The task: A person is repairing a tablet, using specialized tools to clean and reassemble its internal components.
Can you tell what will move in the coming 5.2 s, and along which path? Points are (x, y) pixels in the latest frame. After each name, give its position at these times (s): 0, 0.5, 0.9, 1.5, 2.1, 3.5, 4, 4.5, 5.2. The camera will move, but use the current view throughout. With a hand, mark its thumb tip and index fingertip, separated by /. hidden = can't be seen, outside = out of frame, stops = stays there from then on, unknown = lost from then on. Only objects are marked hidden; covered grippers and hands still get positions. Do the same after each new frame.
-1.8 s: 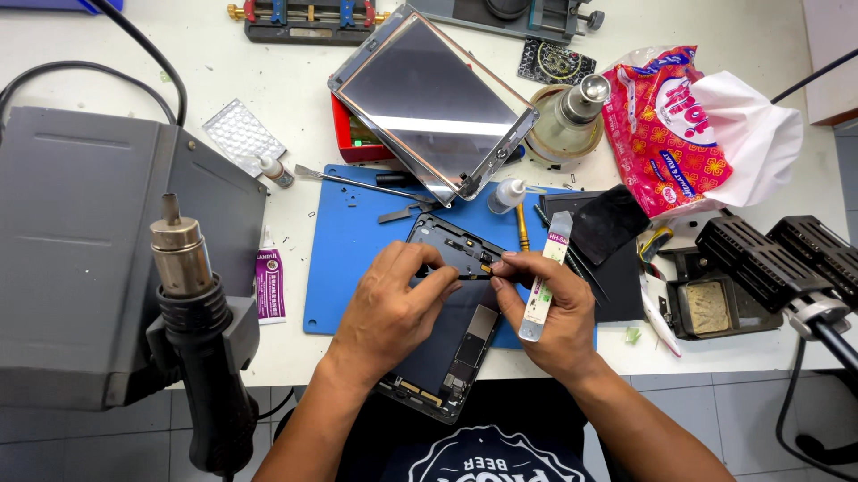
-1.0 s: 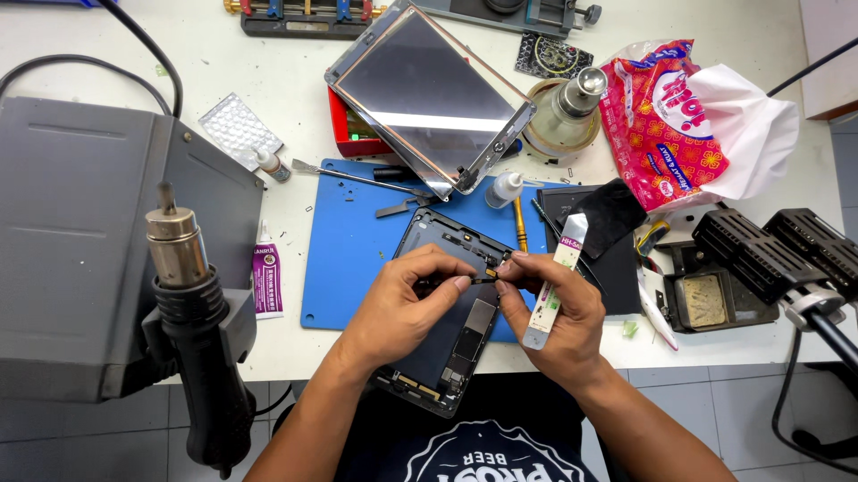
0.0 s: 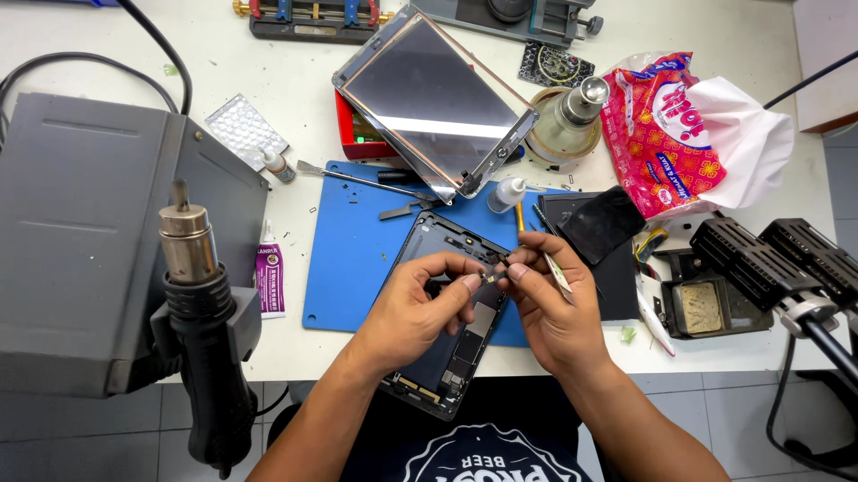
black flex cable: (485, 277) (487, 275) (482, 270) (476, 273) (475, 279) (497, 301) (509, 304) (508, 310) (475, 314)
flat metal pry tool with label: (558, 277) (555, 274) (558, 281) (551, 282) (539, 285) (564, 302) (578, 324) (577, 333) (552, 294)
left hand: (479, 272)/(488, 278) (475, 278)/(487, 272) (472, 273)/(486, 261) (463, 267)/(477, 264) (467, 276)/(482, 272) (484, 306)/(492, 307) (487, 313)/(501, 307) (489, 313)/(499, 305) (485, 310)/(498, 288)
right hand: (516, 270)/(520, 240) (518, 268)/(520, 239) (516, 270)/(524, 239) (498, 284)/(512, 260) (496, 292)/(493, 270) (498, 304)/(514, 284) (514, 317)/(529, 312) (517, 322)/(532, 320) (500, 308)/(509, 280)

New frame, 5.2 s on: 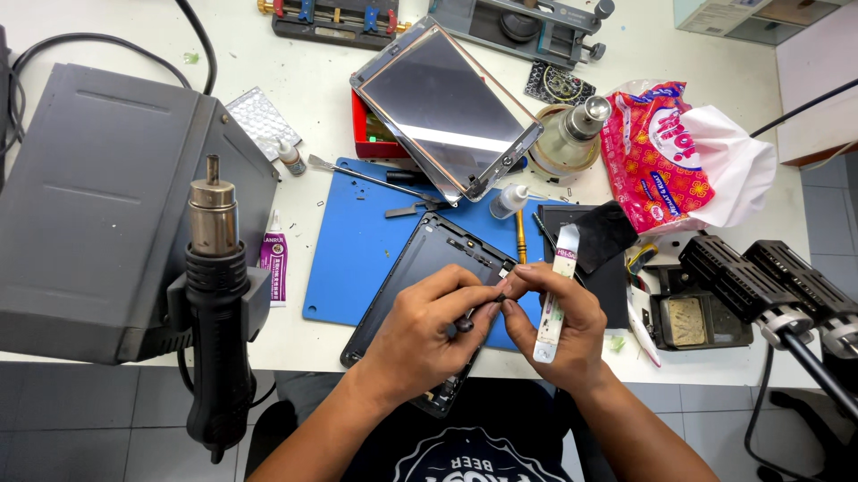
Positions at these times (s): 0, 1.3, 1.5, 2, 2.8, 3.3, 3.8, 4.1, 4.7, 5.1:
black flex cable: (483, 309) (462, 279) (445, 261) (405, 257) (378, 221) (373, 212) (351, 225) stops
flat metal pry tool with label: (556, 295) (526, 275) (513, 265) (467, 253) (430, 221) (420, 198) (361, 202) (369, 205) (591, 280) (600, 281)
left hand: (492, 305)/(506, 285) (454, 278)/(470, 271) (445, 271)/(464, 262) (410, 259)/(424, 253) (352, 261)/(335, 232) (363, 262)/(362, 236) (356, 266)/(358, 250) (365, 268)/(363, 255) (420, 258)/(420, 232) (424, 254)/(417, 229)
right hand: (505, 306)/(516, 278) (479, 284)/(487, 247) (467, 275)/(475, 245) (429, 266)/(428, 231) (405, 228)/(396, 203) (404, 207)/(387, 184) (383, 248)/(333, 208) (391, 232)/(345, 210) (577, 287)/(541, 219) (617, 304)/(560, 229)

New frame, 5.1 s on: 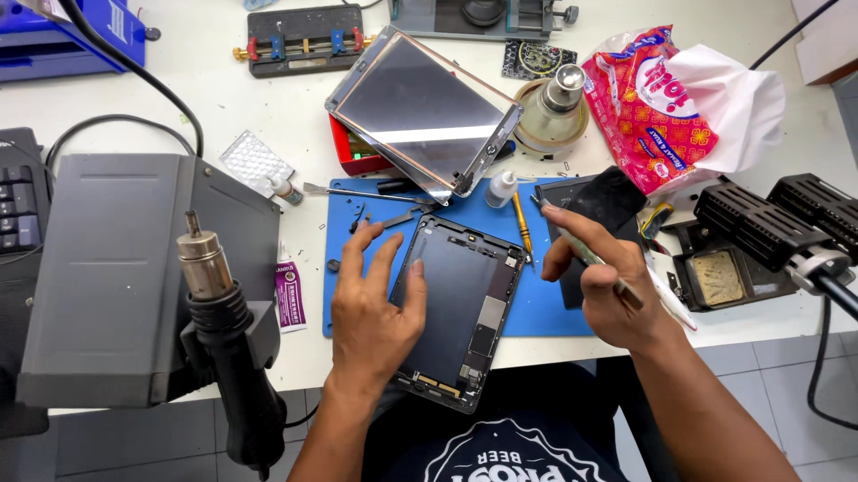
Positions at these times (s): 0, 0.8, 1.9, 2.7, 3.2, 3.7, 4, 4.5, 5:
flat metal pry tool with label: (590, 258) (590, 258) (583, 258) (587, 255) (585, 256) (585, 257) (585, 257) (592, 266) (535, 277)
left hand: (412, 262)/(403, 239) (483, 262)/(485, 250) (501, 262)/(504, 259) (505, 259)/(502, 259) (496, 268)/(502, 259) (497, 267)/(501, 260) (496, 264)/(496, 263) (497, 270)/(497, 262) (522, 284)/(508, 264)
right hand: (606, 281)/(546, 212) (562, 246)/(554, 231) (553, 248)/(546, 230) (555, 249)/(548, 230) (555, 250)/(548, 229) (551, 250)/(545, 230) (553, 250)/(547, 231) (565, 251)/(553, 232) (533, 267)/(515, 249)

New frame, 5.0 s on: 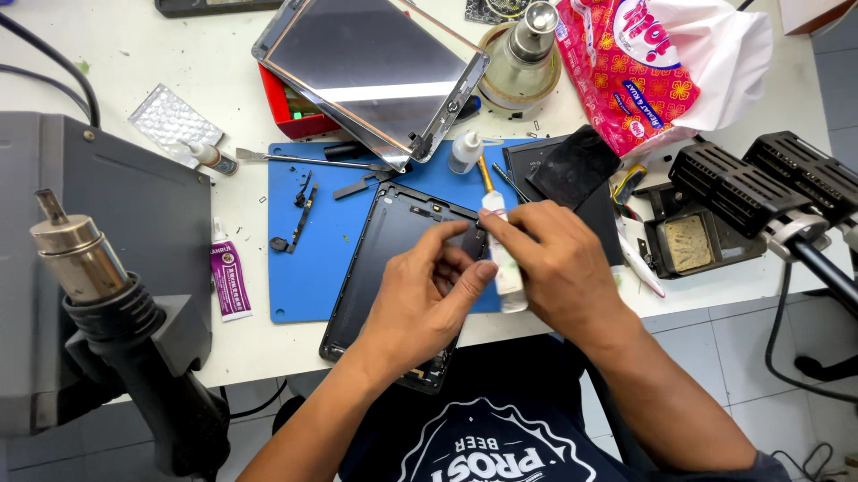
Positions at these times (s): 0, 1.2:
flat metal pry tool with label: (504, 252) (326, 254)
left hand: (489, 264)/(474, 241) (312, 274)/(311, 250)

